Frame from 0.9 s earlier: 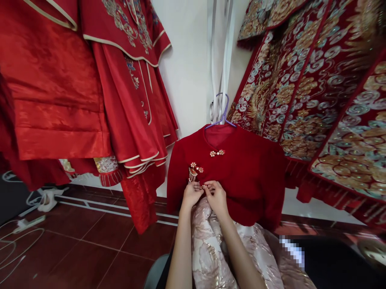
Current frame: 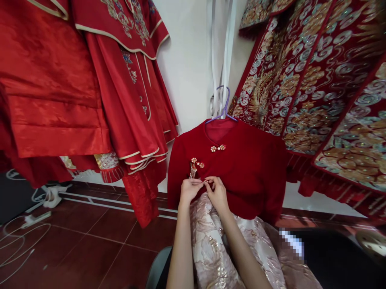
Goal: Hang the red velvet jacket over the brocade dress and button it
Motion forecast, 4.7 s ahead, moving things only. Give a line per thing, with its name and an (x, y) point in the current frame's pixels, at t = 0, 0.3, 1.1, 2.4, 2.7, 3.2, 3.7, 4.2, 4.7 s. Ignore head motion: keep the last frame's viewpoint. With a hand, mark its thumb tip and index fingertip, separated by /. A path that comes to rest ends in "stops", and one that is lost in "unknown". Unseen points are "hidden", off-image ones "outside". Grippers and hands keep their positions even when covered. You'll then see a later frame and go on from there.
left hand: (203, 184)/(202, 182) (202, 184)/(201, 183) (193, 178)/(194, 177) (206, 178)/(206, 184) (205, 176)/(206, 181) (195, 169)/(198, 167) (197, 164)/(198, 163) (198, 164)/(199, 162) (203, 155)/(208, 154)
right hand: (207, 182)/(206, 179) (207, 183)/(205, 180) (217, 177)/(216, 173) (209, 191)/(207, 181) (207, 189)/(207, 184) (208, 188)/(208, 182) (221, 192)/(219, 184) (219, 193)/(216, 186) (217, 200)/(214, 193)

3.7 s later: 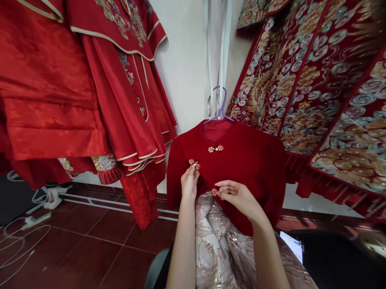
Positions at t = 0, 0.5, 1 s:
left hand: (195, 165)/(196, 164) (195, 166)/(196, 163) (200, 156)/(205, 154)
right hand: (218, 193)/(216, 185) (216, 194)/(213, 187) (214, 201)/(211, 195)

